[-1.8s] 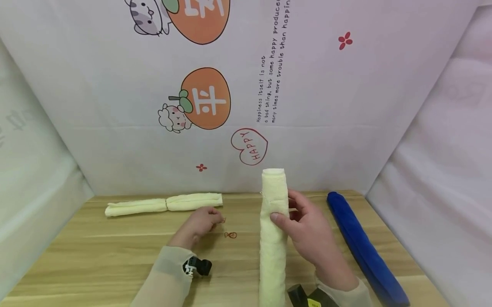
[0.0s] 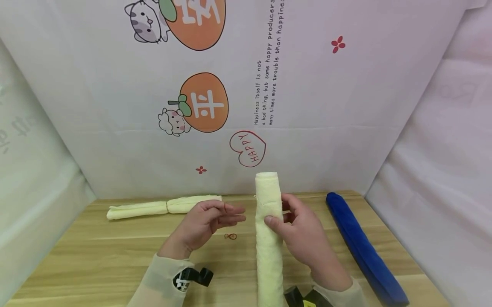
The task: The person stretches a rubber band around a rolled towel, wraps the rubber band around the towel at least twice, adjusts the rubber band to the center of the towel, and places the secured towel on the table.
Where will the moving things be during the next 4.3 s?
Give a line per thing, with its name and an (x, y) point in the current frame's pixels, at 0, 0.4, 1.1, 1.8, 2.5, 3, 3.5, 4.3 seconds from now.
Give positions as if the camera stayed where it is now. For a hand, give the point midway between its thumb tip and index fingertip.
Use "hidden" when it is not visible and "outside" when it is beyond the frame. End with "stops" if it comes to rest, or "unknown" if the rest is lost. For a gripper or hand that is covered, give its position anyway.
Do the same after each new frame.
rolled pale yellow towel: (269, 251) (269, 251) (268, 252) (267, 254) (274, 251) (289, 241) (268, 207) (263, 213)
red rubber band: (225, 208) (228, 206) (233, 219) (231, 214) (235, 218) (241, 216) (250, 208) (261, 211)
left hand: (236, 210) (239, 200) (247, 207) (242, 200) (246, 205) (252, 201) (263, 199) (269, 216)
right hand: (272, 207) (272, 207) (270, 208) (269, 210) (275, 204) (287, 205) (280, 207) (275, 212)

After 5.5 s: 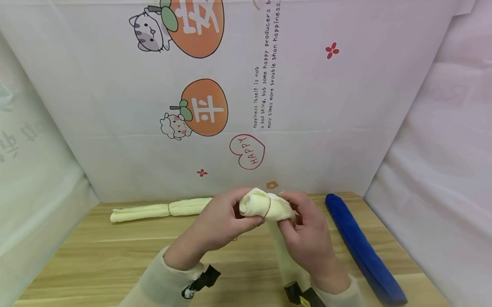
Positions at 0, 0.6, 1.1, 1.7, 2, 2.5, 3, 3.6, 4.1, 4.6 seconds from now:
rolled pale yellow towel: (280, 239) (283, 241) (276, 240) (271, 243) (274, 246) (290, 250) (283, 252) (281, 254) (288, 264) (283, 259)
red rubber band: (268, 207) (268, 212) (256, 202) (262, 198) (274, 199) (286, 208) (269, 206) (263, 204) (274, 222) (268, 218)
left hand: (270, 210) (261, 229) (239, 198) (255, 191) (267, 195) (284, 209) (271, 206) (281, 201) (287, 219) (277, 219)
right hand: (284, 205) (301, 198) (293, 201) (284, 199) (288, 197) (304, 193) (288, 196) (276, 204) (267, 229) (265, 212)

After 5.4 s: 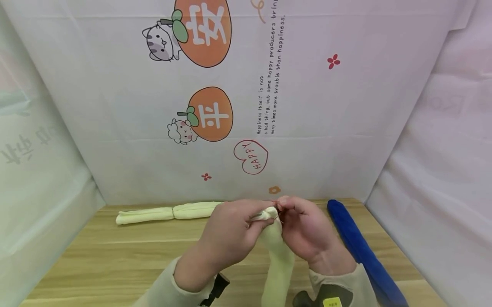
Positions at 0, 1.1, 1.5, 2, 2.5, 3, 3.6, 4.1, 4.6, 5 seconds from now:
rolled pale yellow towel: (281, 259) (263, 265) (249, 265) (252, 274) (252, 271) (257, 267) (253, 260) (242, 263) (252, 263) (256, 268)
red rubber band: (278, 218) (260, 219) (253, 220) (250, 233) (248, 230) (250, 222) (253, 221) (248, 228) (257, 227) (260, 227)
left hand: (281, 215) (259, 200) (252, 208) (254, 215) (254, 214) (254, 206) (250, 194) (256, 210) (257, 209) (262, 218)
right hand: (282, 205) (263, 236) (271, 226) (261, 233) (258, 230) (260, 222) (264, 226) (260, 245) (264, 248) (260, 240)

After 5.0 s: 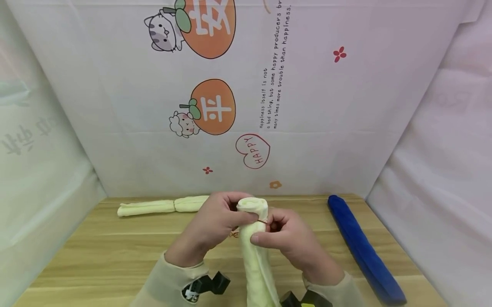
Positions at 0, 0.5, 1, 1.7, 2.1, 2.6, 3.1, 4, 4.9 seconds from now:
rolled pale yellow towel: (258, 263) (240, 260) (248, 259) (259, 261) (249, 251) (246, 257) stops
red rubber band: (262, 222) (248, 226) (255, 221) (247, 234) (261, 217) (260, 223) (254, 225) (248, 235) (256, 224)
left hand: (265, 212) (253, 205) (255, 205) (248, 203) (256, 205) (265, 210) (259, 210) (256, 201) (262, 209)
right hand: (262, 235) (255, 254) (260, 240) (262, 242) (271, 232) (265, 234) (261, 242) (259, 251) (259, 237)

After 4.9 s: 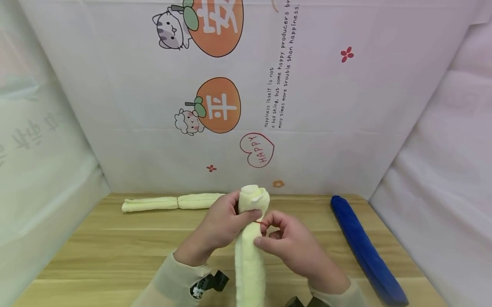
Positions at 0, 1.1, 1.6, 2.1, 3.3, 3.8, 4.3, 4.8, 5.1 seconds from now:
rolled pale yellow towel: (249, 254) (261, 251) (251, 252) (257, 252) (253, 252) (237, 250) (234, 251) (236, 250) (235, 236)
red rubber band: (260, 223) (260, 221) (253, 230) (264, 227) (257, 229) (247, 229) (241, 236) (236, 234) (237, 221)
left hand: (266, 208) (261, 211) (261, 207) (262, 194) (244, 202) (240, 201) (238, 196) (234, 194) (228, 211)
right hand: (263, 236) (270, 226) (266, 244) (272, 236) (263, 237) (253, 239) (251, 249) (247, 241) (250, 226)

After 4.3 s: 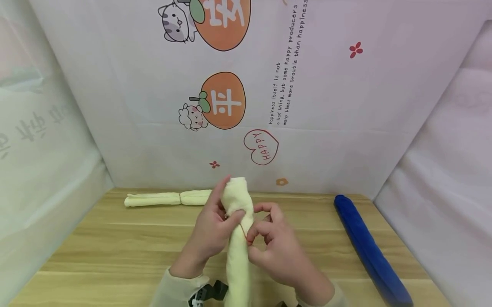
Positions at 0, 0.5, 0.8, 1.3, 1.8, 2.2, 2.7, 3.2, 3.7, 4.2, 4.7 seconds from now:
rolled pale yellow towel: (238, 248) (239, 247) (239, 234) (235, 239) (244, 237) (233, 235) (244, 231) (241, 234) (234, 235) (242, 233) (241, 235)
red rubber band: (244, 234) (240, 231) (241, 218) (238, 228) (243, 218) (233, 224) (242, 215) (246, 219) (235, 220) (245, 219) (242, 212)
left hand: (242, 193) (238, 191) (232, 208) (241, 212) (250, 209) (236, 198) (238, 200) (246, 208) (235, 198) (242, 201) (242, 199)
right hand: (255, 247) (251, 239) (255, 224) (251, 231) (252, 227) (248, 240) (255, 220) (250, 227) (250, 237) (254, 231) (246, 223)

